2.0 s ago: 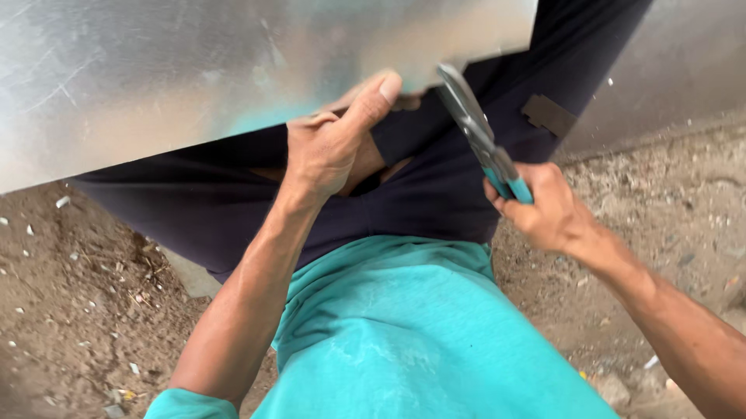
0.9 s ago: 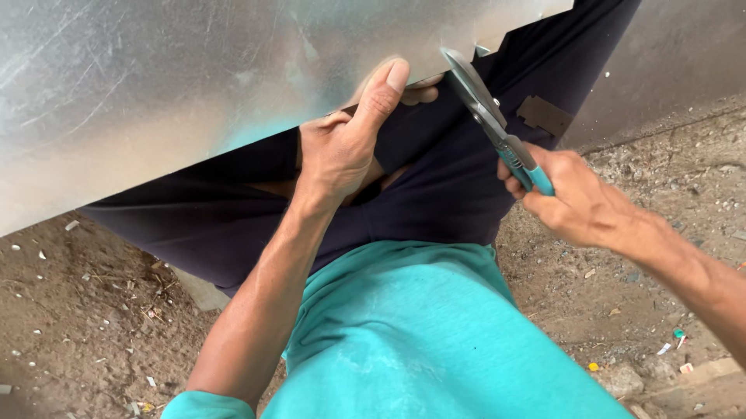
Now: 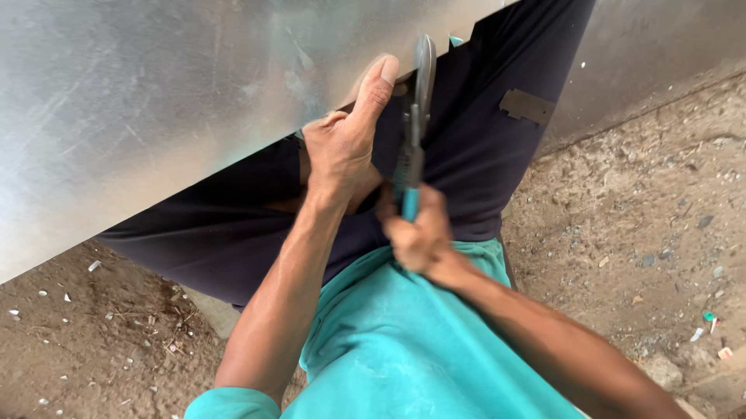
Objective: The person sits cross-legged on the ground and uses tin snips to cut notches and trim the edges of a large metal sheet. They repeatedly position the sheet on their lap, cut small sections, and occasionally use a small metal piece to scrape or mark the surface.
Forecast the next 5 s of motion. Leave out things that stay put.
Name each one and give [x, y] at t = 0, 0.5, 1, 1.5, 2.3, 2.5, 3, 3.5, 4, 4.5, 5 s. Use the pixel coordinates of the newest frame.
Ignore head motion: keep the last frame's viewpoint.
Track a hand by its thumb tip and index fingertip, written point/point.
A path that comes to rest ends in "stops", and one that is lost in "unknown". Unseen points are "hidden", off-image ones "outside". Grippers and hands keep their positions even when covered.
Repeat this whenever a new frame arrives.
tin snips with teal handles: [414, 134] [494, 176] [512, 168] [507, 169] [478, 189] [418, 158] [409, 120] [414, 99] [395, 120] [454, 111] [385, 152]
large metal sheet: [204, 87] [196, 93] [190, 67] [194, 63] [208, 81] [153, 99] [165, 108] [172, 101] [181, 111] [170, 106] [101, 134]
left hand: [386, 81]/[382, 64] [433, 76]/[430, 67] [484, 78]/[469, 88] [459, 82]/[448, 76] [209, 177]/[226, 160] [255, 117]/[280, 109] [255, 114]/[275, 99] [278, 96]/[290, 88] [362, 59]/[364, 47] [367, 27]/[387, 46] [156, 270]/[146, 201]
right hand: [400, 215]/[401, 201] [498, 236]/[493, 225] [504, 230]/[500, 226] [503, 234]/[500, 230] [482, 228]/[470, 227] [460, 221]/[442, 203] [460, 176]/[437, 157] [482, 133]/[477, 135] [371, 211]/[366, 207] [481, 173]/[480, 169] [409, 211]/[403, 207]

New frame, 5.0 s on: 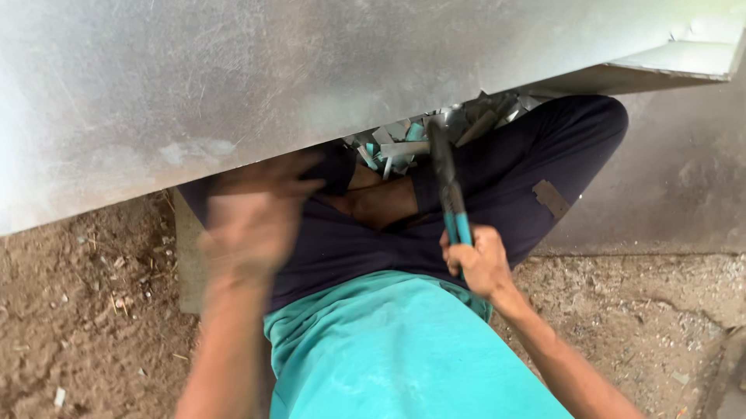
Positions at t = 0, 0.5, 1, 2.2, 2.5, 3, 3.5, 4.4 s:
tin snips with teal handles: [450, 192] [470, 211] [416, 155] [437, 158] [474, 163] [473, 264] stops
large metal sheet: [268, 70] [216, 127] [186, 142] [245, 108] [212, 103] [217, 95] [219, 90] [391, 58]
small dark notched metal piece: [550, 199] [550, 199] [550, 199] [550, 199] [550, 199] [550, 199] [550, 199] [587, 152]
left hand: [247, 204]/[258, 141] [253, 184]/[259, 171] [265, 157]/[284, 143] [382, 135]/[397, 110] [378, 76]/[389, 92] [383, 105]/[379, 93] [168, 201]/[138, 203] [485, 150]/[484, 178]
right hand: [453, 249]/[447, 245] [460, 269]/[445, 265] [431, 206]/[413, 192] [420, 216]/[423, 214] [504, 203]/[511, 197] [498, 264]/[509, 256] [429, 122]/[420, 105] [607, 162]/[630, 147]

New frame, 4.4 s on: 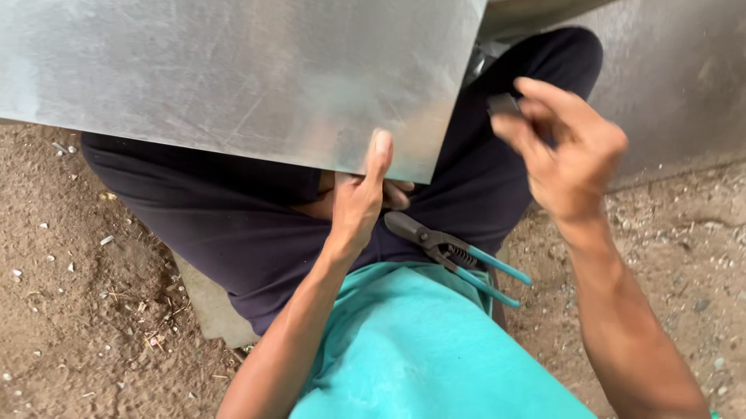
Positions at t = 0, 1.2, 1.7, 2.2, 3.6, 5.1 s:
tin snips with teal handles: [449, 249] [449, 249] [452, 253] [520, 243] [437, 223] [330, 188]
large metal sheet: [256, 76] [237, 75] [260, 68] [343, 52] [200, 93] [129, 101]
small dark notched metal piece: [505, 107] [458, 117] [469, 184] stops
left hand: [382, 140]/[399, 164] [393, 134]/[402, 159] [312, 146]/[323, 158] [473, 127]/[477, 124] [146, 188]/[159, 191] [193, 212]/[203, 218]
right hand: [502, 121]/[519, 100] [468, 139]/[461, 133] [502, 302]/[506, 262] [512, 297]/[494, 280] [446, 273]/[421, 251] [323, 231]/[321, 232]

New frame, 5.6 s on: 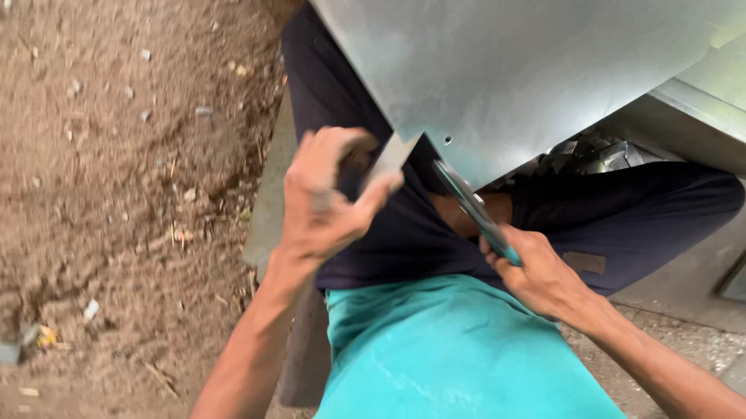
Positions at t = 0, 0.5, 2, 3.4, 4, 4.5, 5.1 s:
tin snips with teal handles: [474, 212] [524, 188] [540, 257] [484, 197] [488, 266] [511, 314] [474, 284]
large metal sheet: [501, 64] [437, 68] [614, 116] [457, 79] [448, 57] [554, 76] [720, 171]
left hand: [375, 167]/[364, 153] [395, 183]/[383, 139] [663, 218]/[656, 215] [447, 166]/[447, 140] [480, 194]/[469, 159] [557, 278]/[562, 261] outside
right hand: [502, 264]/[490, 252] [555, 243]/[532, 219] [565, 309]/[554, 270] [509, 255]/[498, 244] [513, 328]/[521, 321] [496, 303]/[490, 291] [612, 335]/[606, 336]

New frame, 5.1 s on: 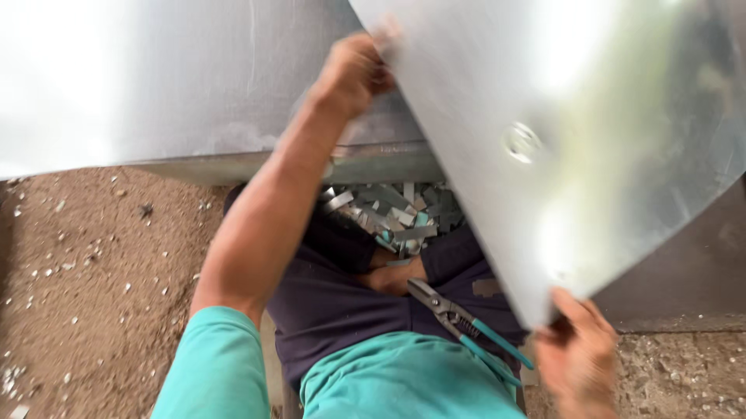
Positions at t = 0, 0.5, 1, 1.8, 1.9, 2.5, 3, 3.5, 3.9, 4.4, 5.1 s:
tin snips with teal handles: [459, 321] [459, 321] [459, 321] [459, 321] [459, 321] [459, 321] [459, 321] [464, 293] [469, 295] [480, 246] [408, 245]
large metal sheet: [571, 128] [415, 140] [384, 133] [384, 133] [384, 133] [384, 133] [395, 161] [385, 167] [352, 197] [306, 203] [303, 213]
small dark notched metal piece: [487, 286] [487, 286] [487, 286] [584, 244] [475, 226] [591, 230] [625, 244] [569, 244] stops
left hand: [393, 33]/[394, 45] [419, 253]/[423, 281] [417, 218]/[410, 232] [474, 188]/[534, 163] [478, 192]/[534, 161] [486, 188]/[538, 168] [485, 189]/[540, 167] [463, 173]/[467, 185] [278, 224]/[278, 221] [315, 260]/[331, 256] [306, 254]/[315, 247]
right hand: [569, 302]/[567, 307] [670, 322]/[669, 328] [588, 228]/[593, 224] [578, 203]/[582, 197] [577, 207]/[582, 201] [600, 209]/[605, 203] [602, 222]/[610, 217] [485, 337]/[504, 304] [497, 344]/[492, 326] [479, 294]/[469, 292] [431, 274]/[421, 267]

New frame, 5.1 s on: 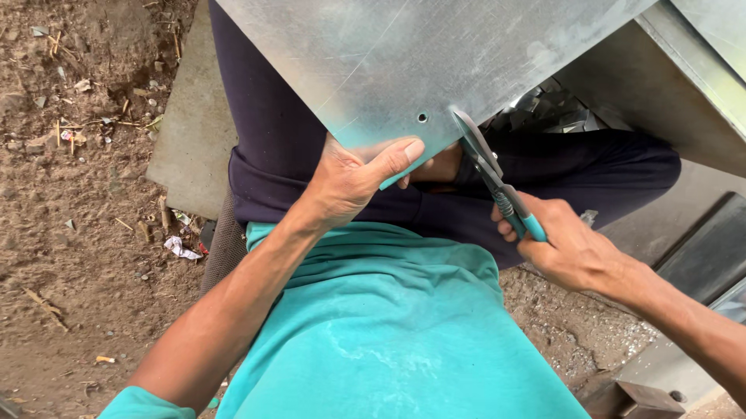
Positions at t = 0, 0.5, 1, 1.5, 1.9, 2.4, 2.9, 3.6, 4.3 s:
tin snips with teal handles: [498, 180] [631, 220] [643, 241] [630, 221] [634, 213] [687, 203] [648, 278] [657, 273] [720, 253]
large metal sheet: [420, 64] [506, 33] [595, 75] [574, 65] [567, 55] outside outside outside [648, 27]
left hand: [415, 148]/[417, 136] [532, 136]/[524, 133] [612, 178]/[603, 164] [594, 182]/[586, 172] [588, 185]/[582, 176] [614, 192]/[597, 176] [663, 168]/[704, 151] [609, 183]/[620, 147] [674, 191]/[664, 177]
right hand: [526, 242]/[505, 219] [536, 285]/[511, 245] [525, 283]/[518, 243] [514, 262]/[506, 245] [512, 248]/[504, 232] [555, 241]/[551, 232] [535, 293]/[527, 285] [546, 293]/[533, 280] [567, 259]/[564, 229]

